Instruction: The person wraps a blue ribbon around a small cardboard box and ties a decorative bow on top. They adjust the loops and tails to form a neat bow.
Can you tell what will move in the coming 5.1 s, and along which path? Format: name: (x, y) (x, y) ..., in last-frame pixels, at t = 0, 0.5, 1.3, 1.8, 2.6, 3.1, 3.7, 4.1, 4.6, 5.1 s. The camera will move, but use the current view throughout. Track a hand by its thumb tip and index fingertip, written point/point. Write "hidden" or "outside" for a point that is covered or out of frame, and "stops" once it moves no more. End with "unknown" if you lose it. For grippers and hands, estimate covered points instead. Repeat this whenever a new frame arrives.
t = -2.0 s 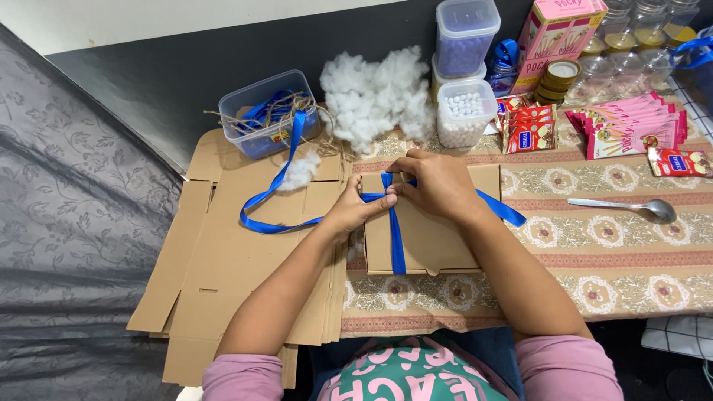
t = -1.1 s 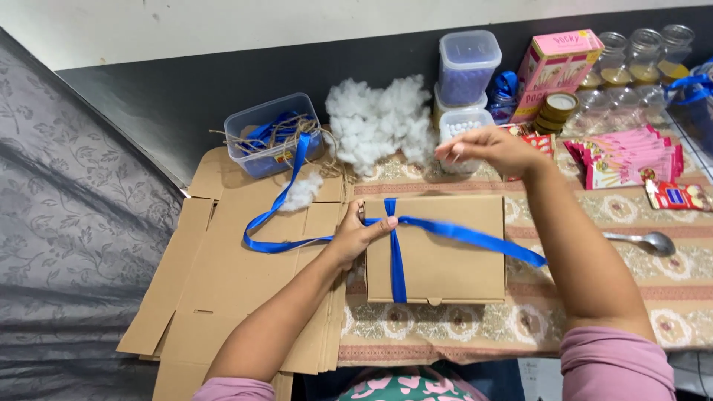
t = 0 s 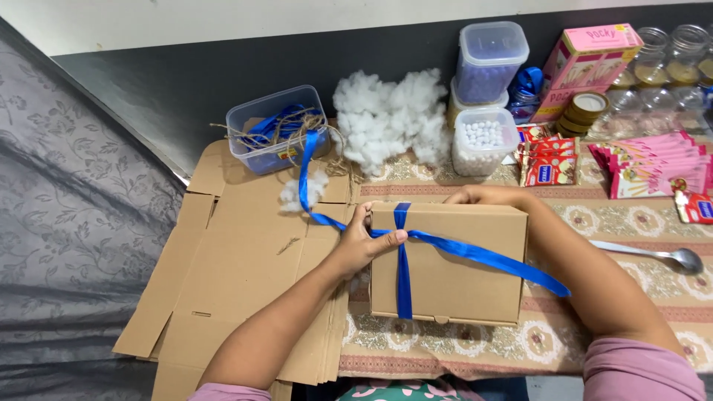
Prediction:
small cardboard box: (448, 263) (438, 250) (438, 241) stops
long blue satin ribbon: (405, 234) (400, 217) (403, 213) (404, 214) (404, 212) (405, 209) (404, 218) (403, 216) (401, 209) (401, 210)
left hand: (405, 231)/(381, 205) (401, 215)/(382, 204) (400, 209)/(374, 201) (404, 211)/(375, 184) (401, 212)/(397, 200) (399, 211)/(396, 209) (403, 212)/(400, 211) (408, 206)/(394, 191) (400, 204)/(395, 207) (400, 202)/(396, 207)
right hand: (453, 227)/(447, 231) (535, 217)/(528, 218) (553, 213)/(577, 233) (428, 128)/(430, 140) (452, 206)/(460, 196) (504, 199)/(503, 180) (452, 204)/(431, 189) (363, 206)/(358, 211) (340, 191)/(334, 196) (368, 180)/(354, 175)

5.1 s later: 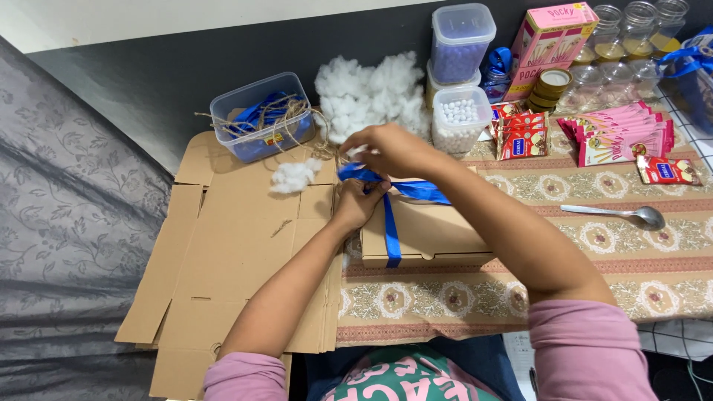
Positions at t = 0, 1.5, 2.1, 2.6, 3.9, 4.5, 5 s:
left hand: (388, 181)/(384, 187) (380, 182)/(380, 183) (375, 189)/(372, 189) (372, 199)/(369, 197) (364, 187)/(367, 189) (366, 185)/(364, 186) (314, 168)/(307, 167)
right hand: (357, 158)/(343, 154) (415, 191)/(417, 192) (397, 183)/(387, 179) (398, 197)/(391, 196) (387, 192)/(385, 187) (378, 188)/(380, 186) (376, 185)/(380, 185)

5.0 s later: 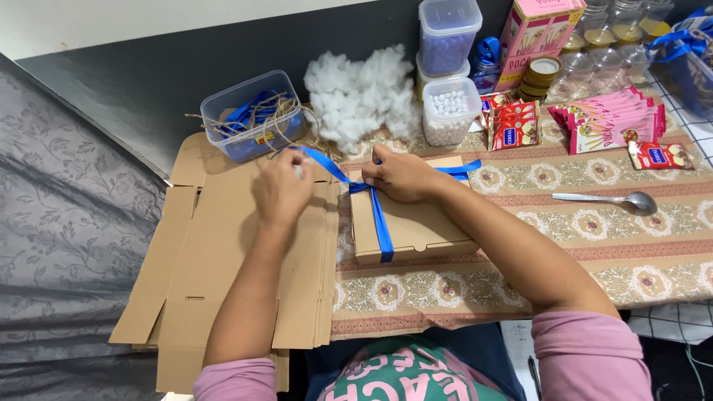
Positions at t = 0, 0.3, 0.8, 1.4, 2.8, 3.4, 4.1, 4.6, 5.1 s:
small cardboard box: (413, 209) (414, 210) (412, 209) (410, 210) (408, 211) (408, 212) (423, 216) (428, 230) (429, 233)
long blue satin ribbon: (370, 186) (376, 205) (377, 227) (374, 185) (372, 189) (371, 191) (397, 181) (401, 190) (400, 190)
left hand: (304, 166)/(298, 165) (387, 205)/(377, 200) (372, 179)/(368, 177) (369, 188)/(364, 183) (361, 187)/(369, 175) (321, 243)/(315, 215) (352, 197)/(366, 187) (393, 191)/(386, 186) (385, 202)/(378, 203)
right hand: (367, 180)/(372, 181) (370, 181)/(370, 184) (367, 177)/(372, 184) (367, 176)/(373, 174) (371, 175)/(375, 173) (368, 183)/(375, 176) (400, 169)/(408, 165) (407, 176)/(412, 176) (409, 178)/(414, 175)

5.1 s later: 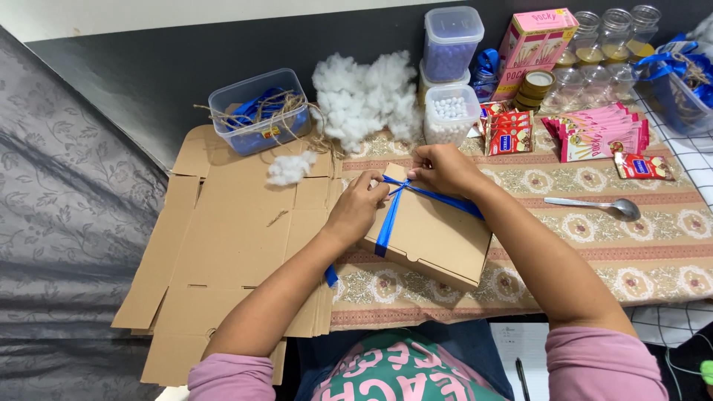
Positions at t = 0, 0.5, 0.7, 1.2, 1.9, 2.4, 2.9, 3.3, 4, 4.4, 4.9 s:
left hand: (388, 197)/(382, 198) (387, 191)/(383, 193) (394, 199)/(387, 197) (408, 216)/(406, 210) (402, 204)/(401, 203) (400, 202)/(395, 182) (397, 205)/(403, 180) (384, 195)/(385, 187) (385, 187)/(388, 187) (389, 176)/(398, 176) (380, 159)/(383, 155)
right hand: (412, 175)/(417, 173) (427, 192)/(430, 189) (426, 190)/(426, 183) (417, 202)/(413, 197) (413, 205)/(414, 199) (410, 200)/(415, 186) (412, 196)/(414, 182) (421, 187)/(417, 180) (425, 188)/(420, 186) (422, 189)/(418, 189) (422, 188)/(412, 182)

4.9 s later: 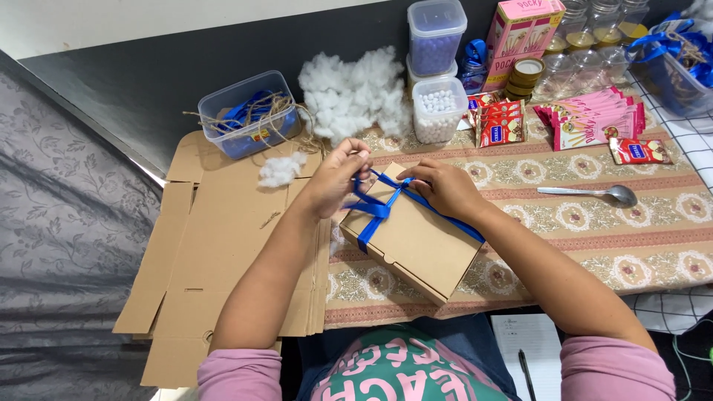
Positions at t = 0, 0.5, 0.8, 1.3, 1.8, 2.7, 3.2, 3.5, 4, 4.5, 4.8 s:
long blue satin ribbon: (399, 187) (397, 185) (400, 186) (399, 184) (396, 185) (397, 187) (396, 188) (399, 186) (384, 193) (385, 193) (389, 184)
left hand: (366, 155)/(370, 151) (337, 178)/(336, 163) (387, 192)/(387, 177) (386, 183)/(383, 179) (378, 180)/(377, 180) (383, 180)/(378, 177) (389, 191)/(388, 181) (396, 193)/(394, 174) (388, 183)/(394, 185) (388, 189)/(394, 192) (387, 194)/(392, 197)
right hand: (411, 182)/(401, 176) (411, 180)/(404, 176) (413, 180)/(409, 176) (405, 172)/(405, 171) (409, 176)/(408, 172) (416, 181)/(411, 172) (411, 182)/(409, 174) (408, 179)/(406, 174) (404, 233)/(388, 239) (383, 176)/(379, 184) (388, 171)/(388, 176)

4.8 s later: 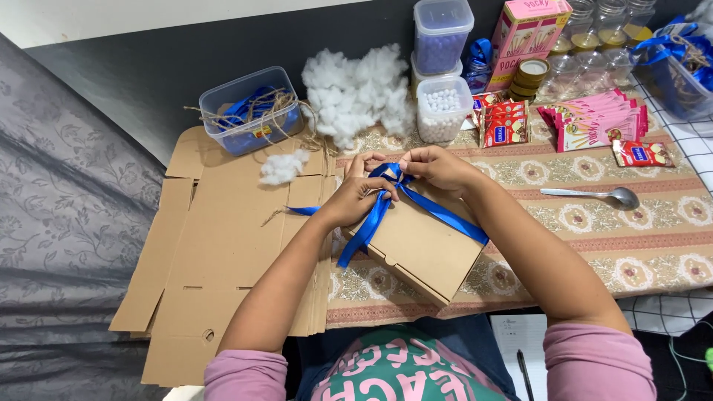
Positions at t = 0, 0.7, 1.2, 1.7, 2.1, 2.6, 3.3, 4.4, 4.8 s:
long blue satin ribbon: (394, 184) (391, 185) (396, 185) (397, 186) (393, 185) (389, 189) (405, 188) (409, 188) (402, 200)
left hand: (392, 194)/(397, 197) (389, 180)/(397, 186) (395, 191)/(397, 194) (398, 188)/(404, 192) (395, 176)/(404, 179) (391, 183)/(400, 179) (391, 190)/(384, 190) (400, 191)/(394, 182) (400, 196)/(398, 189)
right hand: (394, 171)/(393, 176) (391, 168)/(384, 158) (397, 162)/(390, 157) (401, 156)/(394, 150) (409, 159)/(398, 142) (398, 200)/(382, 177) (432, 160)/(428, 161) (427, 171)/(420, 170) (407, 196)/(401, 192)

